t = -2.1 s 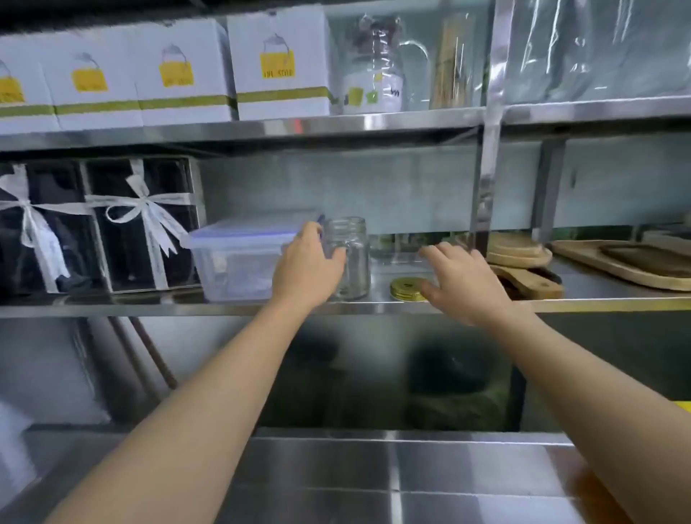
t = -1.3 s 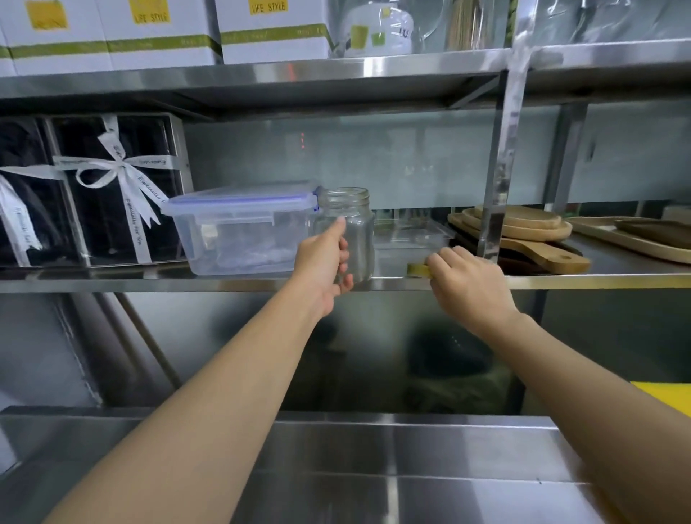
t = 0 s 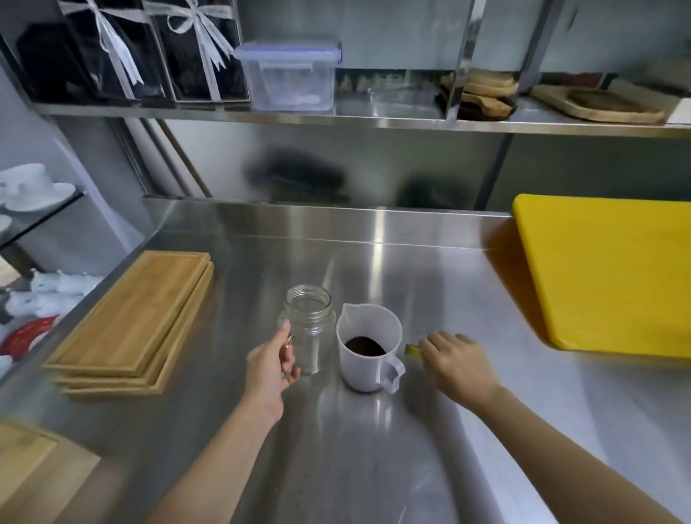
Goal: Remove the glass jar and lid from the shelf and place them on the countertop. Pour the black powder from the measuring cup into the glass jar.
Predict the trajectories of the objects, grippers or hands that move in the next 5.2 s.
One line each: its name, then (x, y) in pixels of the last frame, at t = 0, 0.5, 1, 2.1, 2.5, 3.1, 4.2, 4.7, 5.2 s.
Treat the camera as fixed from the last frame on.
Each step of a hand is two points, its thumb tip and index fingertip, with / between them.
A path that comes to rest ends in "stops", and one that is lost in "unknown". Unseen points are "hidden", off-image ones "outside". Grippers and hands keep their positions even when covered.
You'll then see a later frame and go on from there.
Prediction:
glass mason jar with handle: (309, 330) (302, 365) (301, 368) (300, 371) (303, 382) (305, 388) stops
gold metal jar lid: (416, 351) (423, 401) (422, 411) stops
translucent plastic measuring cup: (369, 347) (369, 347) (369, 347) (397, 342) (387, 322) (335, 323) (307, 325) (305, 329) (308, 333)
left hand: (292, 320)/(288, 351) (282, 368)/(288, 393) (279, 369)/(286, 418) (278, 372)/(279, 422) (276, 378)/(264, 425) (273, 381)/(269, 438) (270, 382)/(263, 430) (270, 383)/(263, 438) (271, 381)/(267, 431)
right hand: (424, 342)/(434, 358) (411, 429)/(435, 402) (414, 385)/(425, 376) (415, 322)/(422, 342) (400, 280)/(413, 300) (322, 270)/(341, 288) (273, 284)/(306, 293) (268, 293)/(301, 299) (281, 297)/(301, 308)

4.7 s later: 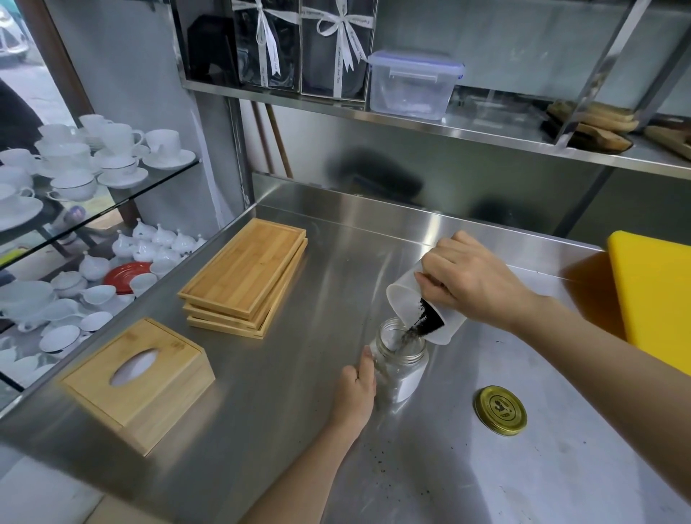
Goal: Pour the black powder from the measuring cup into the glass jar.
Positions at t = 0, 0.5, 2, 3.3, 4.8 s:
left hand: (368, 349)/(363, 392) (368, 348)/(364, 388) (370, 347)/(361, 386) (370, 347)/(362, 386) (370, 347)/(378, 392)
right hand: (419, 262)/(440, 274) (419, 270)/(437, 283) (417, 280)/(431, 291) (413, 280)/(429, 296) (412, 288)/(428, 302)

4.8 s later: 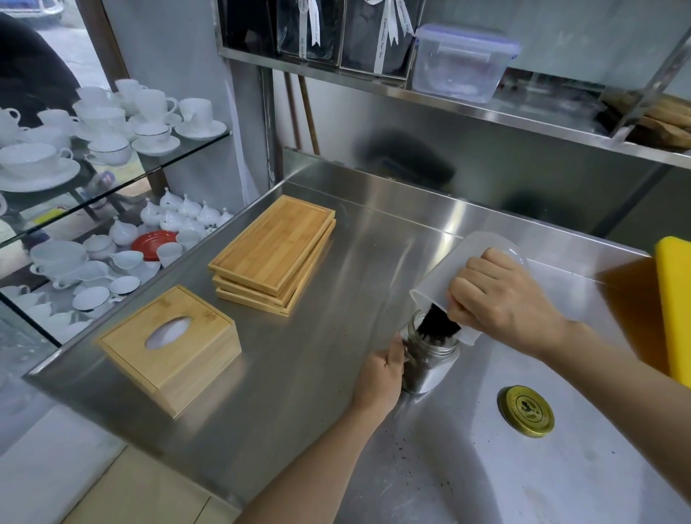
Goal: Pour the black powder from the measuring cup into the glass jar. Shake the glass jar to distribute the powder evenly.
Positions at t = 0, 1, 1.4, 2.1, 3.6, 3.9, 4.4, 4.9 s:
translucent plastic measuring cup: (462, 286) (464, 286) (460, 285) (458, 287) (473, 295) (482, 305) (502, 311) (498, 322)
left hand: (398, 335)/(403, 380) (398, 335)/(390, 375) (399, 334)/(390, 372) (400, 334)/(389, 372) (398, 334)/(390, 372) (396, 335)/(394, 375) (392, 335)/(393, 372) (393, 335)/(391, 377)
right hand: (454, 279)/(470, 295) (458, 277)/(473, 296) (453, 284)/(471, 301) (455, 291)/(470, 307) (471, 286)/(495, 307) (514, 283)/(522, 309) (534, 296)/(533, 313) (527, 325)/(523, 336)

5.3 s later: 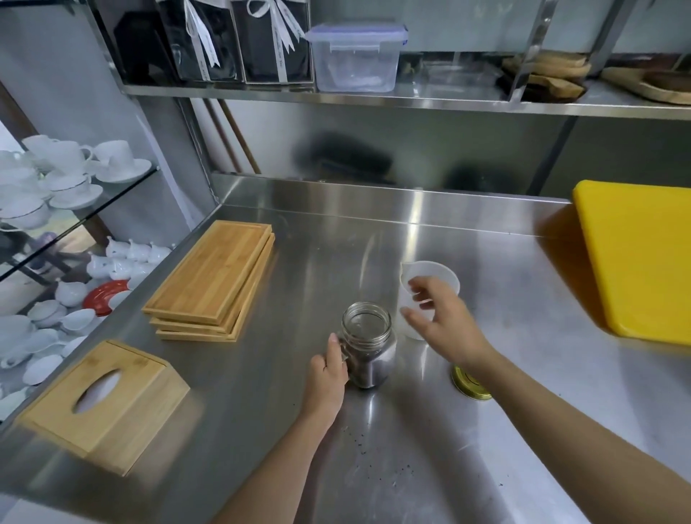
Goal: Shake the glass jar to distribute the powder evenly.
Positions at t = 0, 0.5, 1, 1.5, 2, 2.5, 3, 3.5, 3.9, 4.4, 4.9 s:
glass mason jar with handle: (367, 345) (364, 344) (372, 352) (392, 346) (422, 356) (450, 364) (414, 354) (400, 336) (417, 326) (419, 323) (397, 349)
left hand: (334, 335)/(335, 373) (335, 343)/(330, 348) (369, 361)/(364, 338) (320, 319)/(329, 310) (379, 295)/(400, 306) (408, 307)/(452, 321) (399, 309)/(443, 321) (367, 293)/(418, 310) (386, 279)/(433, 298) (390, 280)/(425, 288) (378, 311)/(401, 319)
right hand: (402, 308)/(407, 283) (357, 370)/(373, 312) (359, 376)/(377, 318) (376, 379)/(398, 311) (408, 400)/(422, 315) (431, 406)/(449, 320) (516, 265)/(506, 266) (513, 270)/(473, 280) (439, 279)/(411, 287) (441, 285)/(404, 286) (420, 313)/(393, 320)

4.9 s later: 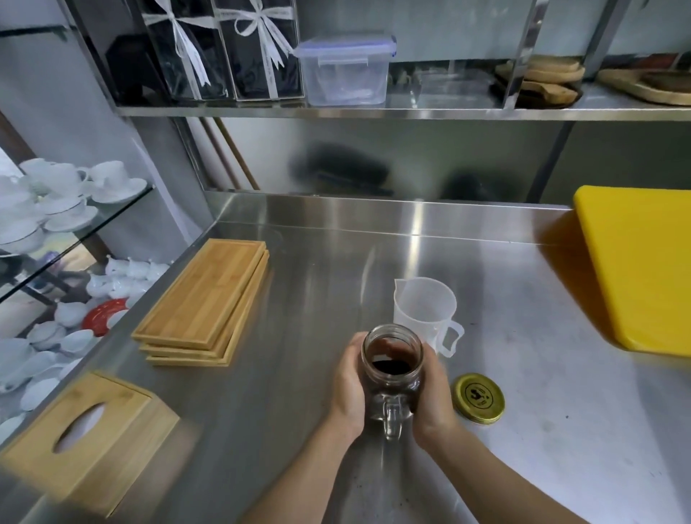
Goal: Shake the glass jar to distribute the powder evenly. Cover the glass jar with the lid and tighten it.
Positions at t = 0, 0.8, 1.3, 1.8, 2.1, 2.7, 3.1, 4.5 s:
glass mason jar with handle: (391, 375) (387, 392) (385, 393) (385, 393) (386, 393) (385, 402) stops
gold metal jar lid: (478, 398) (478, 398) (469, 391) (460, 401) (451, 367) (386, 372) (383, 374) (380, 378)
left hand: (370, 335)/(395, 342) (363, 353)/(393, 365) (362, 353)/(388, 373) (364, 354)/(389, 376) (362, 352)/(390, 372) (364, 351)/(390, 364) (342, 352)/(369, 346) (415, 422)/(376, 362)
right hand: (414, 336)/(385, 344) (404, 352)/(380, 361) (450, 393)/(459, 368) (444, 417)/(448, 381) (431, 386)/(436, 340) (371, 394)/(368, 342) (377, 395)/(357, 345) (391, 390)/(350, 352)

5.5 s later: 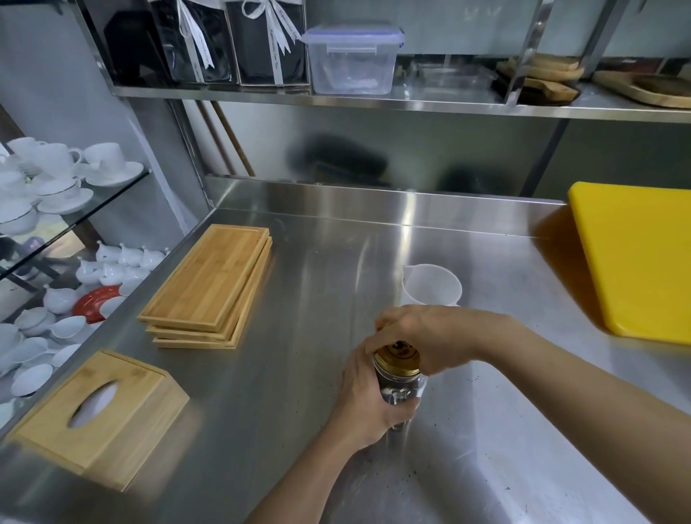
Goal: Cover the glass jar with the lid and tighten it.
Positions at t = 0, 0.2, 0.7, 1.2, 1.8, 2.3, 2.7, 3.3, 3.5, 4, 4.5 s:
left hand: (426, 399)/(384, 338) (425, 400)/(384, 339) (424, 399)/(389, 340) (425, 400)/(397, 339) (423, 403)/(389, 337) (422, 402)/(389, 339) (424, 402)/(390, 339) (424, 401)/(389, 340) (420, 403)/(397, 344) (414, 410)/(393, 349) (428, 386)/(400, 345)
right hand: (415, 356)/(357, 347) (411, 355)/(357, 348) (381, 384)/(383, 324) (367, 371)/(399, 324) (371, 363)/(401, 330) (380, 378)/(376, 315) (403, 379)/(372, 330) (401, 375)/(361, 335) (384, 382)/(362, 337) (379, 381)/(386, 348) (364, 364)/(394, 347)

